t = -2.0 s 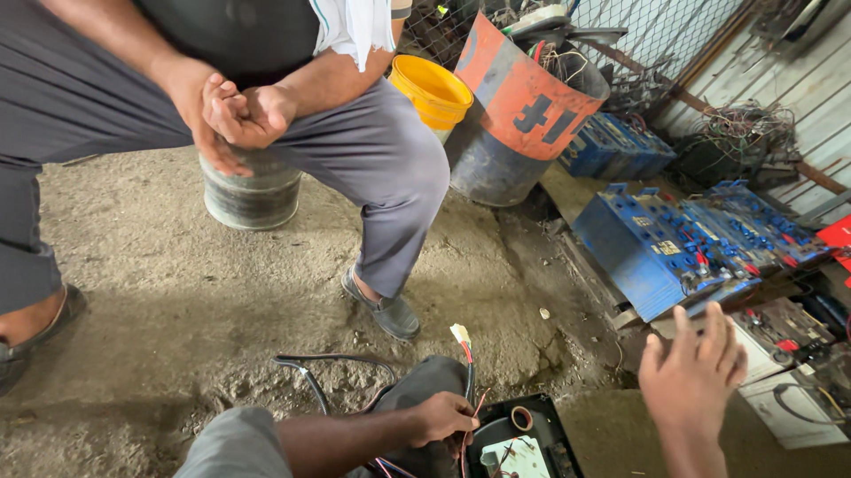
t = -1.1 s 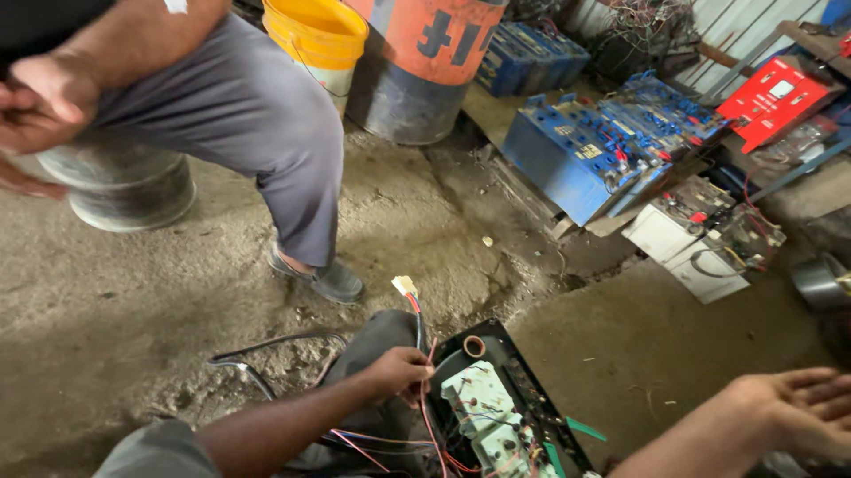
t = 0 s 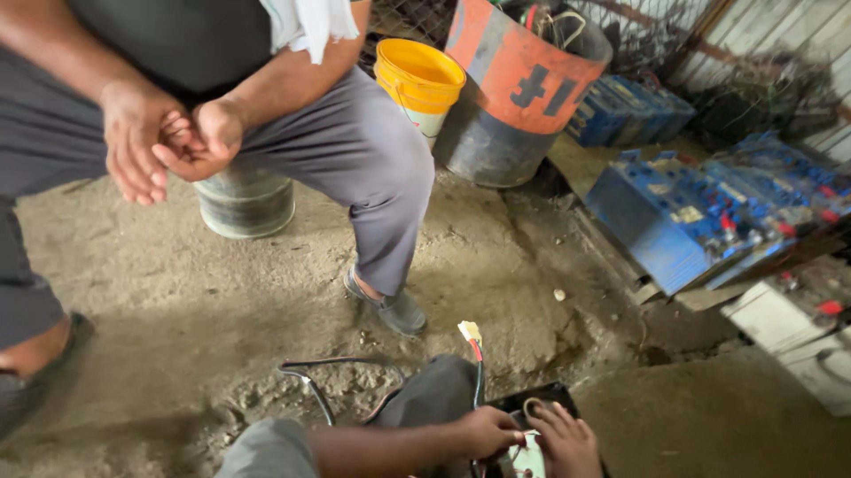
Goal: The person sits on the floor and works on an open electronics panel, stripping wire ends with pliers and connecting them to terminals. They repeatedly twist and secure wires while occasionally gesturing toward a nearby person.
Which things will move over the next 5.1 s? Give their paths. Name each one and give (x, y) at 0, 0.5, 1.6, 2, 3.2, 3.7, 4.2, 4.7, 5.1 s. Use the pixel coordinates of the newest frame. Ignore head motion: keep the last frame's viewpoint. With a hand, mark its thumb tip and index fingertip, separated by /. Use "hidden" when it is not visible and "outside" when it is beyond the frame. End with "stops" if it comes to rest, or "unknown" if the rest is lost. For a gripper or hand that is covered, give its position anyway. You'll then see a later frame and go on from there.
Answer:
left hand: (528, 437)/(526, 442) outside outside outside outside outside outside outside outside
right hand: (537, 436)/(528, 414) outside outside outside outside outside outside outside outside

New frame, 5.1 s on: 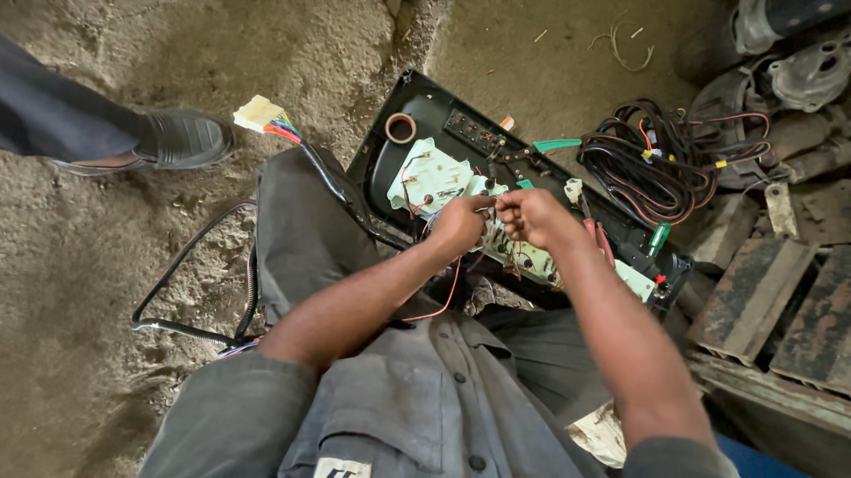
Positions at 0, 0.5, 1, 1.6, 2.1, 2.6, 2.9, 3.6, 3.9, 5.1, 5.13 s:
roll of black electrical tape: (400, 129) (400, 129) (400, 129) (400, 129) (400, 129) (400, 129) (400, 129) (423, 117) (489, 194) stops
thin pink-red wire: (455, 280) (455, 280) (459, 279) (459, 280) (455, 278) (453, 275) (457, 283) (474, 290) stops
left hand: (477, 216)/(495, 202) (481, 217)/(497, 202) (479, 216)/(497, 200) (484, 215)/(500, 201) (486, 212)/(487, 196) (480, 203)/(483, 195) (448, 153)/(448, 144) (436, 132)/(434, 117) (489, 207)/(481, 199) (495, 182)/(482, 187) (495, 182)/(481, 187)
right hand: (505, 200)/(503, 212) (510, 209)/(508, 205) (504, 210)/(507, 212) (507, 211)/(508, 208) (520, 196)/(513, 193) (504, 179)/(477, 188) (493, 187)/(488, 192) (502, 202)/(488, 203) (499, 201)/(488, 203) (510, 194)/(501, 199) (510, 195)/(501, 200)

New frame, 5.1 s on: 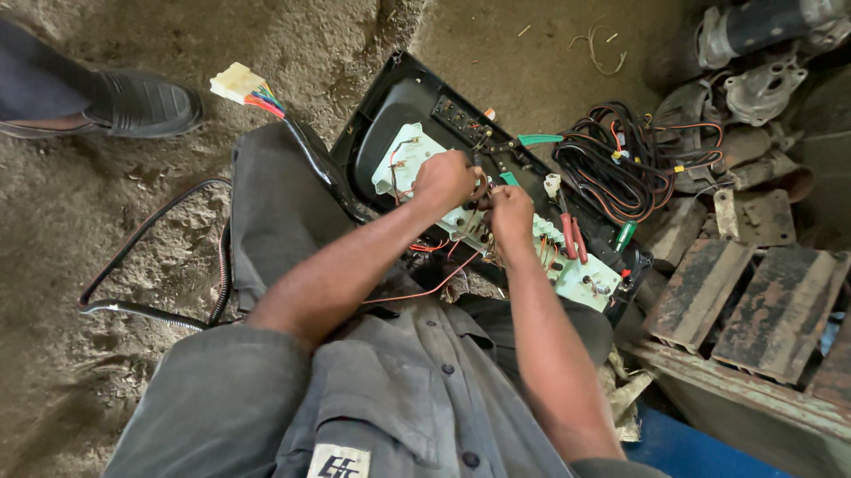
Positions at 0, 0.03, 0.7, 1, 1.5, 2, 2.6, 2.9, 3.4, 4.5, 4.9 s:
roll of black electrical tape: (479, 183) (479, 182) (479, 184) (477, 177) (493, 158) (484, 139) (476, 182) (481, 188) (499, 156) (486, 195) (506, 171)
thin pink-red wire: (452, 274) (452, 273) (457, 274) (454, 271) (458, 274) (460, 268) (464, 252) (461, 253) (458, 268) (456, 268) (462, 264)
left hand: (479, 171)/(464, 175) (478, 171)/(464, 175) (480, 178)/(465, 178) (481, 166)/(463, 174) (506, 168)/(493, 160) (492, 152)/(492, 137) (492, 195)/(466, 178) (489, 180)/(489, 177) (507, 154)/(497, 152) (481, 184)/(484, 180) (487, 189)/(487, 176)
right hand: (493, 183)/(483, 188) (493, 185)/(484, 189) (486, 183)/(482, 188) (485, 191)/(486, 190) (494, 195)/(496, 187) (490, 179)/(493, 174) (490, 181)/(488, 193) (494, 190)/(491, 195) (499, 188)/(500, 177) (496, 185)/(492, 175) (505, 175)/(517, 165)

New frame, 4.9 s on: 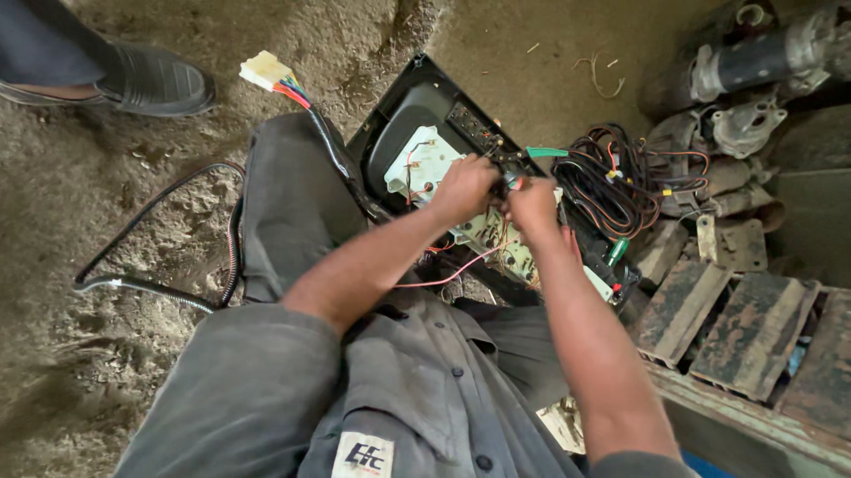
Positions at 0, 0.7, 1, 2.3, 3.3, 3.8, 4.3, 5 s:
roll of black electrical tape: (512, 181) (503, 172) (502, 174) (504, 202) (506, 196) (517, 191) (504, 202) (505, 211)
thin pink-red wire: (463, 268) (471, 262) (469, 262) (467, 268) (466, 274) (469, 285) (464, 274) (468, 277)
left hand: (493, 197)/(494, 185) (495, 193)/(492, 182) (492, 196)/(493, 186) (486, 200)/(495, 193) (494, 198)/(501, 194) stops
right hand: (510, 185)/(523, 176) (516, 187)/(513, 154) (516, 187)/(508, 154) (512, 204)/(511, 184) (520, 201)/(515, 178) (508, 192)/(511, 188) (511, 202)/(519, 184) (520, 204)/(522, 188)

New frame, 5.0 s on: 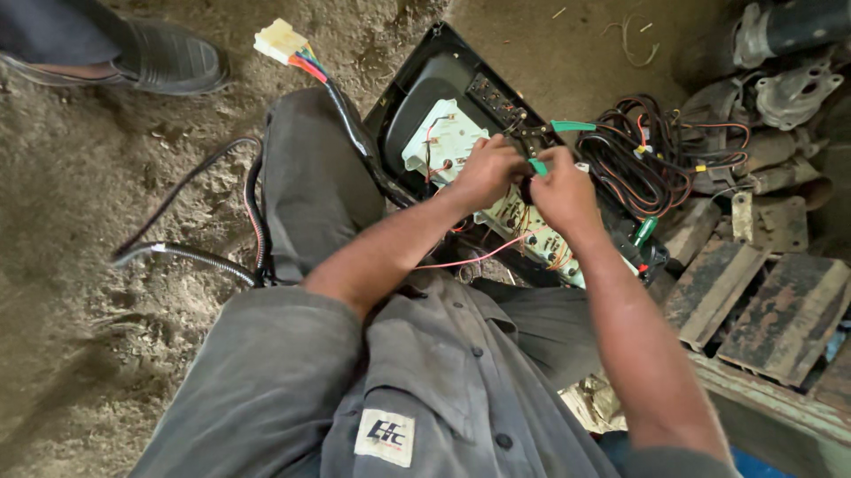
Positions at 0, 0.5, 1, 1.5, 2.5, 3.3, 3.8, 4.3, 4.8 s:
roll of black electrical tape: (527, 187) (536, 168) (526, 181) (538, 164) (521, 194) (518, 183) (498, 86) (460, 90) (460, 90)
thin pink-red wire: (488, 255) (494, 265) (486, 248) (489, 259) (505, 229) (497, 228) (457, 248) (442, 248) (446, 238)
left hand: (515, 178)/(525, 176) (517, 177)/(524, 165) (514, 175)/(522, 173) (516, 179)/(520, 170) (510, 189)/(525, 191) (523, 185)/(530, 195) (492, 92)/(498, 85) (459, 173)/(458, 174) (475, 216)/(469, 210)
right hand: (543, 179)/(546, 162) (530, 178)/(524, 172) (537, 171)/(531, 163) (532, 174)/(527, 168) (516, 185)/(531, 185) (511, 176)/(516, 182) (514, 180)/(510, 182) (474, 226)/(470, 220) (453, 243)/(443, 235)

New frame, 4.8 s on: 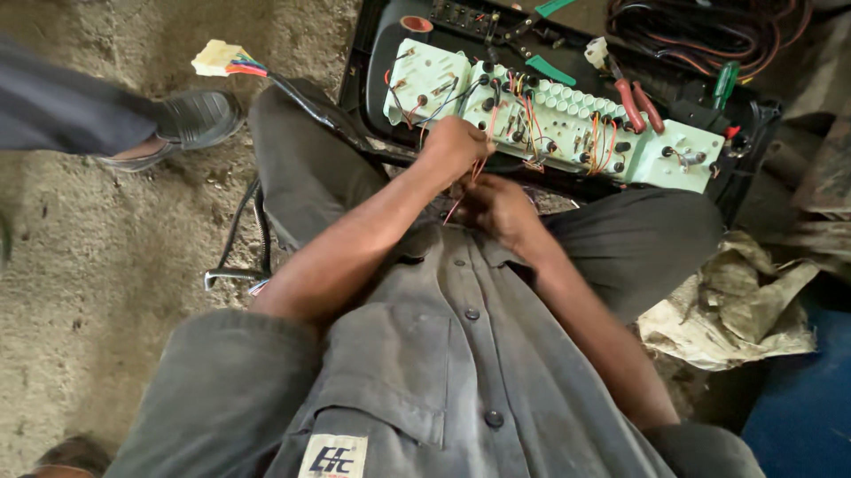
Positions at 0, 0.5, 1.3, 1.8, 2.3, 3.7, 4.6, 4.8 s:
red-handled pliers: (633, 98) (625, 89) (644, 103) (633, 81) (526, 209) (566, 217) (545, 152) (546, 153)
thin pink-red wire: (468, 183) (470, 146) (461, 150) (470, 161) (470, 156) (493, 165) hidden hidden
left hand: (491, 150)/(486, 147) (462, 169)/(461, 176) (452, 177)/(455, 180) (460, 185)/(462, 191) (458, 181)/(466, 182) (471, 146)/(496, 133) (526, 136)/(535, 129) (526, 137)/(530, 130)
right hand: (473, 185)/(462, 180) (610, 106)/(614, 105) (564, 56)/(585, 20) (631, 84)/(671, 71) (532, 236)/(521, 225) (559, 253)/(549, 238) (537, 188)/(544, 165) (538, 185)/(547, 166)

